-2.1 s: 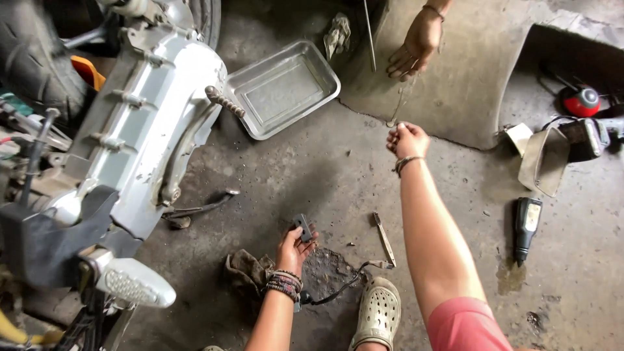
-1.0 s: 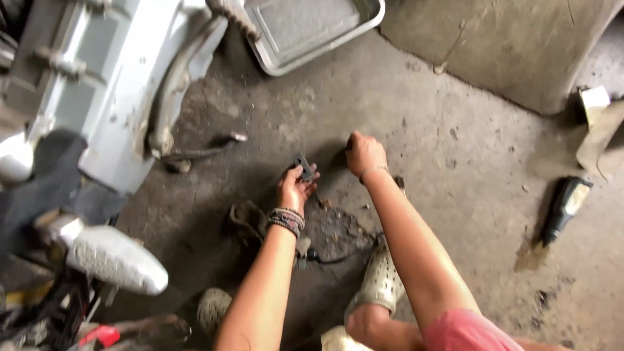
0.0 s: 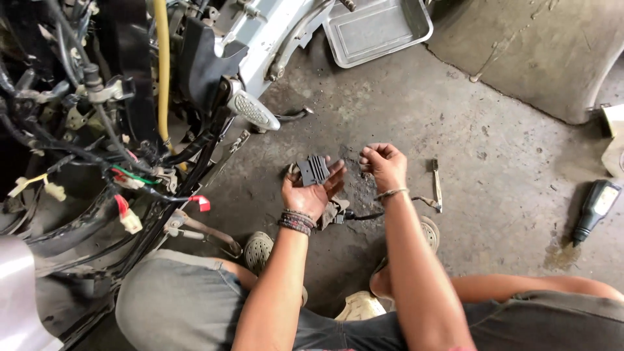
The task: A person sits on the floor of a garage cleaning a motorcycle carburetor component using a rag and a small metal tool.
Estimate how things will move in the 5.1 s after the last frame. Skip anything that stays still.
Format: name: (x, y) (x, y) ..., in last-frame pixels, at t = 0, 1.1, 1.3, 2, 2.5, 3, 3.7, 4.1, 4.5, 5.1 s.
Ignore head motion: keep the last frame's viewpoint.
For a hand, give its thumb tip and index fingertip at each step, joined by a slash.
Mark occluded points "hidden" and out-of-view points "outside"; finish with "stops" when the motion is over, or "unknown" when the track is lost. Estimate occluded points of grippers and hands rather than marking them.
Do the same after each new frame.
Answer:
black finned regulator module: (313, 171) (321, 171) (322, 170) (319, 173) (317, 171) (318, 168) (335, 187) (336, 188) (327, 182) (329, 189)
left hand: (295, 173)/(327, 157) (313, 173)/(324, 172) (315, 174)/(324, 172) (312, 172)/(324, 174) (308, 168)/(318, 168) (305, 169)/(315, 168) (320, 183)/(342, 181) (324, 183)/(344, 182) (315, 179)/(338, 174) (321, 187)/(335, 186)
right hand: (363, 150)/(367, 149) (339, 179)/(342, 175) (337, 180)/(339, 177) (335, 189)/(335, 182) (334, 187)/(333, 182) (331, 189)/(327, 183) (352, 180)/(351, 172) (350, 183)/(350, 178) (381, 174)/(376, 170) (373, 206)/(372, 208)

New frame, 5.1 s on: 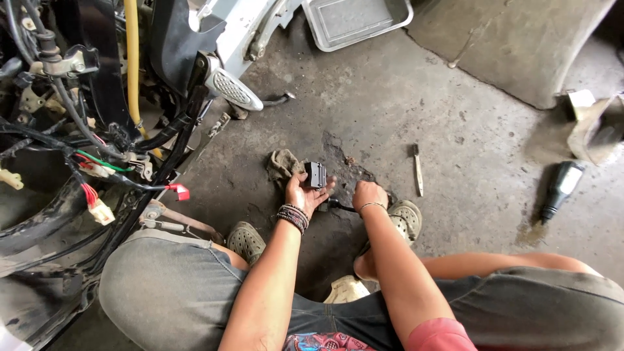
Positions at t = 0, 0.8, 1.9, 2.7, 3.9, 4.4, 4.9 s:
black finned regulator module: (315, 175) (316, 173) (333, 195) (346, 178) (325, 182) stops
dirty gray-brown rag: (283, 166) (283, 166) (283, 166) (286, 166) (301, 204) (305, 209) (278, 162)
metal ignition switch with cable: (330, 204) (330, 204) (330, 204) (330, 204) (320, 206) (314, 193) (301, 173)
left hand: (307, 174)/(322, 172) (306, 171)/(329, 168) (324, 185)/(338, 187) (307, 171)/(301, 171) (298, 199)/(299, 197) (295, 172)/(300, 191) (264, 140)/(281, 128)
right hand: (358, 193)/(358, 194) (341, 162)/(343, 157) (344, 187)/(345, 177) (356, 177)/(356, 173) (324, 215)/(328, 199) (320, 208)/(319, 187) (310, 196)/(306, 174)

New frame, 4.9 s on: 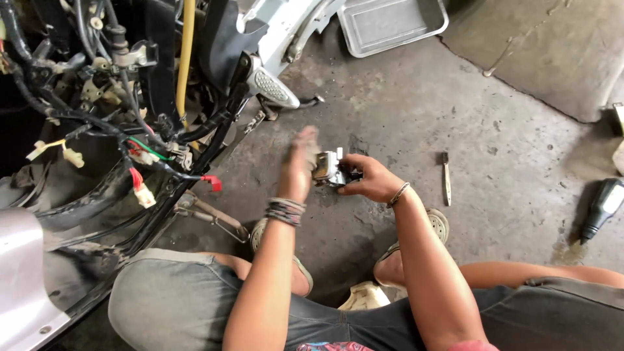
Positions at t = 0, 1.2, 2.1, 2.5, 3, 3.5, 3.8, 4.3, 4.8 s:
dirty gray-brown rag: (310, 156) (323, 193) (307, 176) (308, 180) (298, 170) (296, 167) (286, 167) (292, 167) (298, 165)
metal ignition switch with cable: (331, 169) (311, 183) (293, 161) (315, 165) (332, 174) (330, 173) (323, 172) (329, 178) (328, 177)
old white toothbrush: (447, 178) (442, 170) (355, 152) (371, 159) (385, 157) (361, 162) (348, 163) (350, 167) (358, 167)
left hand: (298, 134)/(314, 124) (286, 160)/(299, 170) (259, 150)/(268, 156) (279, 150)/(291, 159) (284, 157)/(315, 163) (298, 159)/(319, 168) (284, 159)/(312, 166) (284, 159)/(300, 149) (279, 158)/(301, 146)
right hand: (338, 192)/(336, 171) (430, 183)/(445, 185) (361, 158)/(363, 168) (376, 165)/(381, 187) (390, 161)/(388, 189) (368, 167)/(385, 192) (355, 169)/(375, 196) (357, 169)/(383, 200) (364, 174)/(388, 201)

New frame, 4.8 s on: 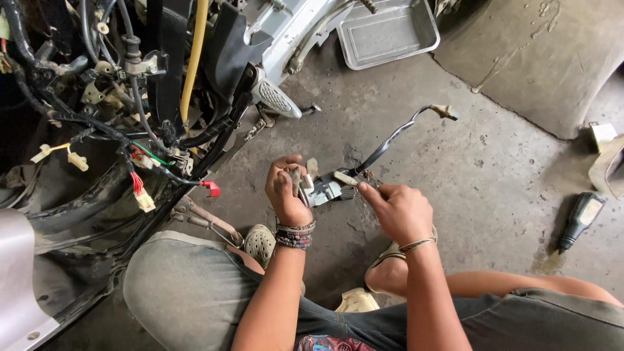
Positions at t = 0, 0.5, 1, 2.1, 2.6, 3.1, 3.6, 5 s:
dirty gray-brown rag: (296, 179) (297, 177) (310, 187) (327, 201) stops
metal ignition switch with cable: (323, 190) (318, 185) (326, 181) (318, 176) (323, 171) (337, 173) (323, 171) (321, 171)
old white toothbrush: (351, 181) (331, 196) (333, 189) (364, 173) (358, 180) (335, 187) (359, 173) (377, 167)
left hand: (277, 171)/(296, 159) (271, 168)/(293, 170) (281, 157)/(293, 164) (278, 159)/(306, 168) (277, 143)/(307, 163) (307, 152)/(323, 170) (281, 147)/(311, 168) (292, 165)/(319, 162)
right hand: (357, 187)/(378, 214) (338, 199)/(358, 228) (341, 195)/(355, 218) (374, 180)/(378, 208) (366, 182)/(376, 206) (344, 189)/(359, 206) (368, 180)/(380, 202) (384, 177)/(385, 198)

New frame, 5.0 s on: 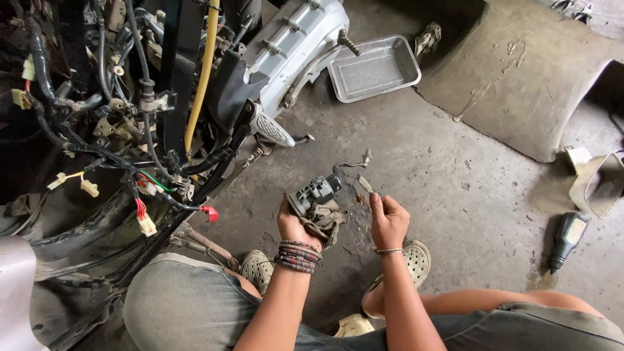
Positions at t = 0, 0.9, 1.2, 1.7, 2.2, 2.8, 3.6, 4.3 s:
dirty gray-brown rag: (324, 222) (323, 227) (328, 230) (322, 227) (312, 228) (300, 223) (316, 233) (298, 214)
metal ignition switch with cable: (315, 193) (330, 200) (331, 200) (325, 198) (320, 206) (326, 209) (337, 215) (325, 204)
old white toothbrush: (368, 188) (335, 212) (337, 203) (333, 205) (363, 188) (356, 192) (345, 213) (347, 202)
left hand: (288, 187)/(313, 185) (299, 186)/(315, 195) (305, 191)/(312, 197) (298, 190)/(304, 196) (300, 197)/(302, 209) (320, 219)/(318, 222) (334, 231)/(329, 230) (314, 211)/(316, 213)
right hand: (375, 197)/(376, 217) (339, 211)/(354, 228) (343, 206)/(348, 225) (339, 207)/(350, 230) (369, 199)/(371, 222) (366, 199)/(384, 222) (355, 216)/(376, 244) (355, 205)/(384, 231)

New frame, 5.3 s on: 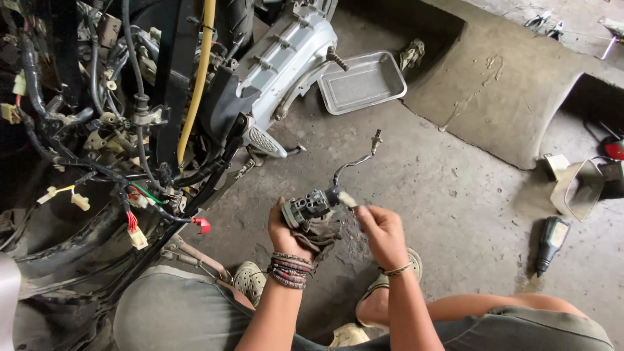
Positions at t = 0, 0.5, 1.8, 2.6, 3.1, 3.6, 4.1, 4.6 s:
dirty gray-brown rag: (318, 235) (316, 232) (277, 213) (319, 236) (287, 226) (289, 228) (292, 220) (294, 217)
metal ignition switch with cable: (310, 207) (312, 201) (307, 205) (333, 208) (311, 221) (308, 222) (320, 218) (325, 216)
old white toothbrush: (351, 203) (353, 196) (326, 210) (347, 204) (341, 192) (347, 190) (349, 198) (367, 188)
left hand: (284, 196)/(299, 202) (282, 193)/(305, 195) (289, 204)/(288, 206) (333, 230)/(327, 225) (309, 229)/(304, 227) (304, 229)/(300, 229) (314, 225)/(310, 225) (314, 220)/(314, 223)
right hand: (358, 209)/(362, 231) (363, 200)/(366, 225) (333, 213)/(341, 237) (356, 211)/(364, 232) (346, 194)/(350, 211) (354, 197)/(359, 217) (356, 201)/(357, 219) (370, 195)/(366, 208)

